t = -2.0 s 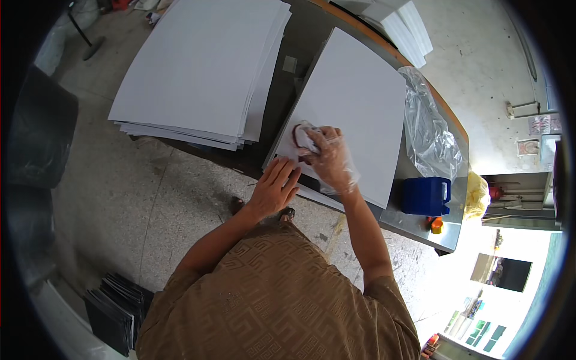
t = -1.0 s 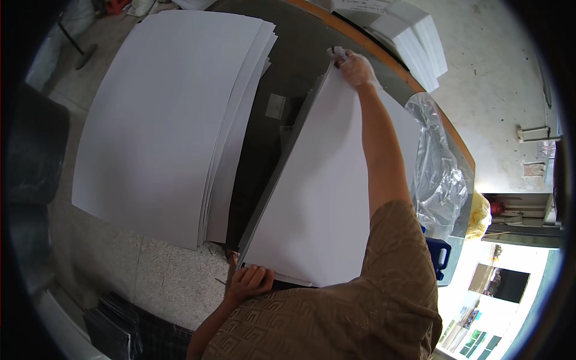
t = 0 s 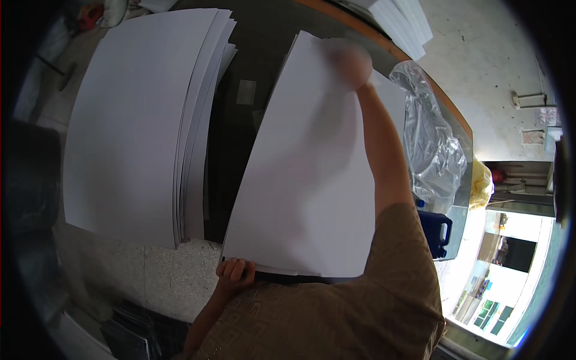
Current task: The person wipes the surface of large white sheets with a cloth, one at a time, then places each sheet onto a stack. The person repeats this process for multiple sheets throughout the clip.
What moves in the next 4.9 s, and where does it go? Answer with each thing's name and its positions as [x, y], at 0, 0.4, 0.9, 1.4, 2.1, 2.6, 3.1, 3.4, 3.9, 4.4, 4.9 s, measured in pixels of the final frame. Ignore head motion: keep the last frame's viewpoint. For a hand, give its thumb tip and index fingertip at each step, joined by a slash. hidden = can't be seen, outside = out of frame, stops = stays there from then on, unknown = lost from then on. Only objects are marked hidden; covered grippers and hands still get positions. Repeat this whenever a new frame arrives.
white cloth with dark red trim: [335, 52] [327, 144] [343, 136] [363, 103] [385, 113] [392, 96] [352, 263] [281, 242] [362, 250] [370, 246] [366, 249]
large white sheet: [315, 157] [315, 157] [315, 157] [315, 157] [315, 157] [315, 157] [315, 157] [315, 157] [315, 157] [324, 141] [125, 95]
left hand: [257, 271]/[252, 266] [264, 278]/[249, 260] [260, 275]/[248, 262] [258, 279]/[243, 258] [251, 274]/[236, 259] [254, 274]/[235, 255] [249, 266]/[240, 250] [218, 228]/[214, 213] [213, 225]/[210, 215] [285, 244]/[283, 225] [90, 211]/[85, 199]
right hand: [332, 52]/[339, 46] [321, 163]/[324, 138] [337, 152]/[342, 131] [358, 115]/[363, 103] [379, 123]/[386, 113] [385, 102]/[391, 97] [342, 272]/[358, 260] [276, 254]/[283, 238] [354, 257]/[368, 248] [360, 253]/[374, 242] [356, 258]/[371, 247]

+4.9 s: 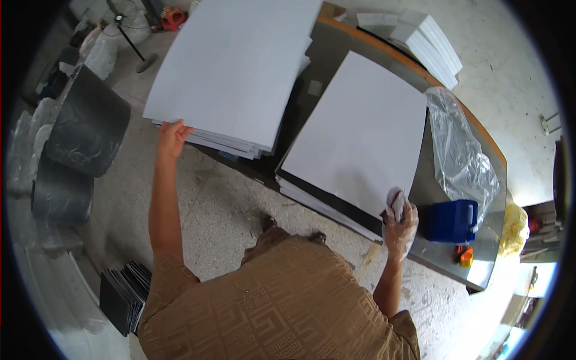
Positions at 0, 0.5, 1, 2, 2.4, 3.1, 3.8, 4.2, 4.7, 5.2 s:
white cloth with dark red trim: [396, 202] [356, 180] [297, 162] [356, 53] [324, 185] [381, 65] [365, 158] [398, 76] [368, 219] [415, 93]
large white sheet: [236, 63] [229, 80] [233, 76] stops
left hand: [180, 120]/[180, 112] [178, 132]/[178, 134] [305, 205]/[303, 187] [302, 219]/[296, 209] [303, 211]/[296, 197] [301, 218]/[291, 203] [300, 210]/[292, 195] [295, 219]/[282, 200] [300, 207]/[290, 188] [291, 218]/[279, 200]
right hand: [387, 211]/[400, 200] [346, 191]/[359, 173] [299, 174]/[301, 155] [354, 57]/[359, 53] [326, 197]/[324, 176] [378, 68]/[383, 64] [363, 172]/[367, 150] [394, 82]/[398, 78] [365, 229]/[371, 209] [416, 98]/[412, 94]

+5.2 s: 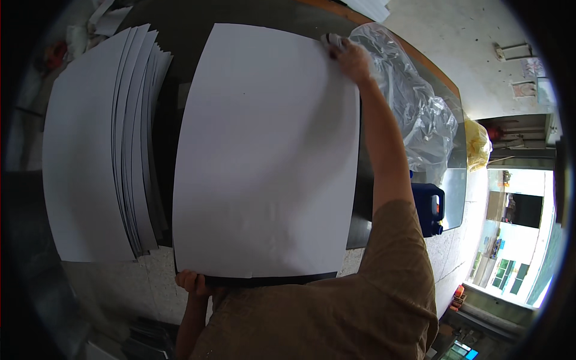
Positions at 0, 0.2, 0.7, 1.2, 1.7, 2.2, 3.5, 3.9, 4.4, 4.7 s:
white cloth with dark red trim: [334, 43] [327, 37] [321, 240] [284, 225] [343, 234] [353, 236] [366, 256] [353, 268] [357, 276] [373, 280]
large white sheet with black back: [268, 144] [268, 144] [268, 144] [268, 144] [268, 142] [268, 147] [25, 174] hidden [76, 155] [71, 149]
left hand: [224, 287]/[201, 276] [225, 289]/[199, 276] [223, 279]/[203, 259] [212, 273]/[197, 258] [184, 244]/[172, 234] [257, 250]/[265, 239] [30, 259]/[28, 252] unknown
right hand: [337, 51]/[328, 47] [322, 43]/[329, 36] [309, 251]/[322, 234] [283, 238]/[290, 221] [340, 229]/[342, 219] [368, 228]/[349, 223] [384, 250]/[364, 239] [371, 264]/[354, 250] [377, 272]/[356, 256] [393, 276]/[375, 262]

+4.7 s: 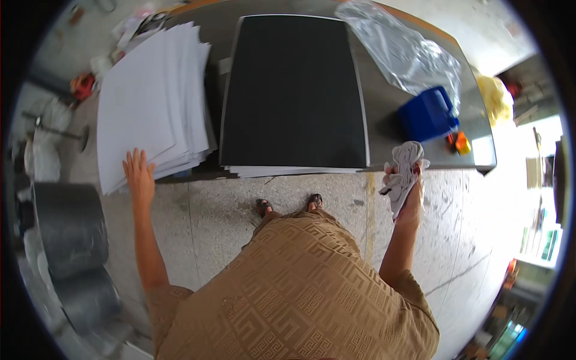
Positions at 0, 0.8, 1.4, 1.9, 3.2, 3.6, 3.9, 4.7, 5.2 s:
white cloth with dark red trim: [403, 173] [409, 187] [411, 175] [407, 171] [239, 144] [243, 140] [255, 27] [275, 158] [276, 13]
large white sheet with black back: [293, 90] [292, 67] [266, 67] [288, 89] stops
left hand: [153, 162]/[147, 149] [283, 103]/[287, 96] [218, 135]/[218, 138] [257, 165]/[253, 165] [274, 177]/[272, 168] [281, 187]/[273, 174] [278, 193]/[273, 184] [273, 187]/[267, 178] [266, 196]/[268, 190]
right hand: [420, 162]/[399, 154] [422, 181]/[408, 173] [425, 165]/[410, 157] [420, 158]/[404, 149] [244, 156]/[236, 136] [252, 148]/[239, 129] [251, 32]/[252, 23] [282, 166]/[270, 150] [273, 19]/[279, 11]

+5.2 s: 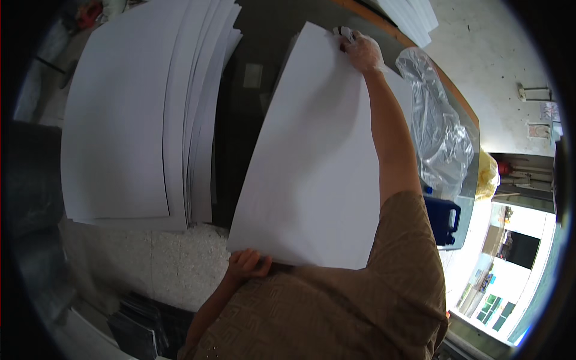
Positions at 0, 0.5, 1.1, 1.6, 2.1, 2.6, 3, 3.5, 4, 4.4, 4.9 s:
white cloth with dark red trim: [347, 36] [307, 245] [367, 52] [337, 241] [394, 66] [351, 253] [379, 240] [362, 229] [389, 250] [322, 205] [314, 187]
large white sheet with black back: [317, 153] [317, 153] [317, 153] [317, 153] [317, 153] [317, 153] [317, 153] [329, 137] [153, 99] [121, 96] [118, 117]
left hand: [263, 258]/[269, 259] [272, 255]/[269, 250] [263, 258]/[262, 257] [267, 257]/[261, 252] [260, 262]/[254, 260] [267, 250]/[264, 243] [235, 230]/[225, 213] [283, 244]/[283, 229] [126, 216]/[121, 199] [95, 177]/[100, 178] [175, 227]/[169, 227]
right hand: [341, 41]/[350, 35] [310, 252]/[309, 235] [363, 61]/[372, 55] [336, 248]/[341, 231] [389, 68]/[396, 65] [343, 257]/[357, 242] [369, 246]/[381, 238] [354, 236]/[370, 225] [393, 247]/[390, 236] [355, 191]/[359, 181] [315, 204]/[324, 177]

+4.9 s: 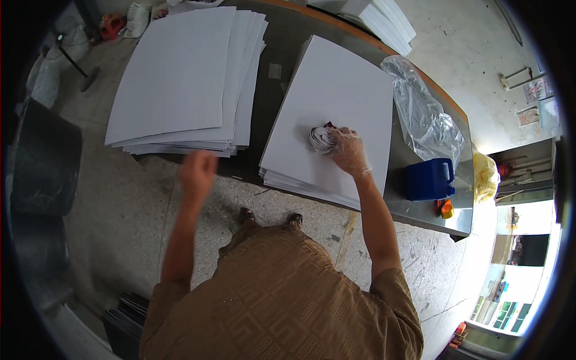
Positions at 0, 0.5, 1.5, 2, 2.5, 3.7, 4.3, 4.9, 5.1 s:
white cloth with dark red trim: [324, 138] [305, 143] [288, 113] [317, 35] [305, 187] [332, 182] [360, 78] [371, 122] [379, 69]
left hand: [212, 155]/[206, 155] [275, 186]/[276, 172] [289, 195]/[285, 184] [280, 206]/[280, 200] [284, 195]/[279, 186] [281, 192]/[274, 185] [272, 190]/[266, 186] [277, 195]/[266, 188] [272, 195]/[262, 189]
right hand: [326, 152]/[331, 129] [311, 140]/[309, 129] [291, 122]/[287, 107] [317, 38]/[319, 31] [306, 201]/[304, 185] [333, 189]/[335, 174] [358, 88]/[363, 78] [369, 129]/[374, 118] [375, 73]/[380, 67]

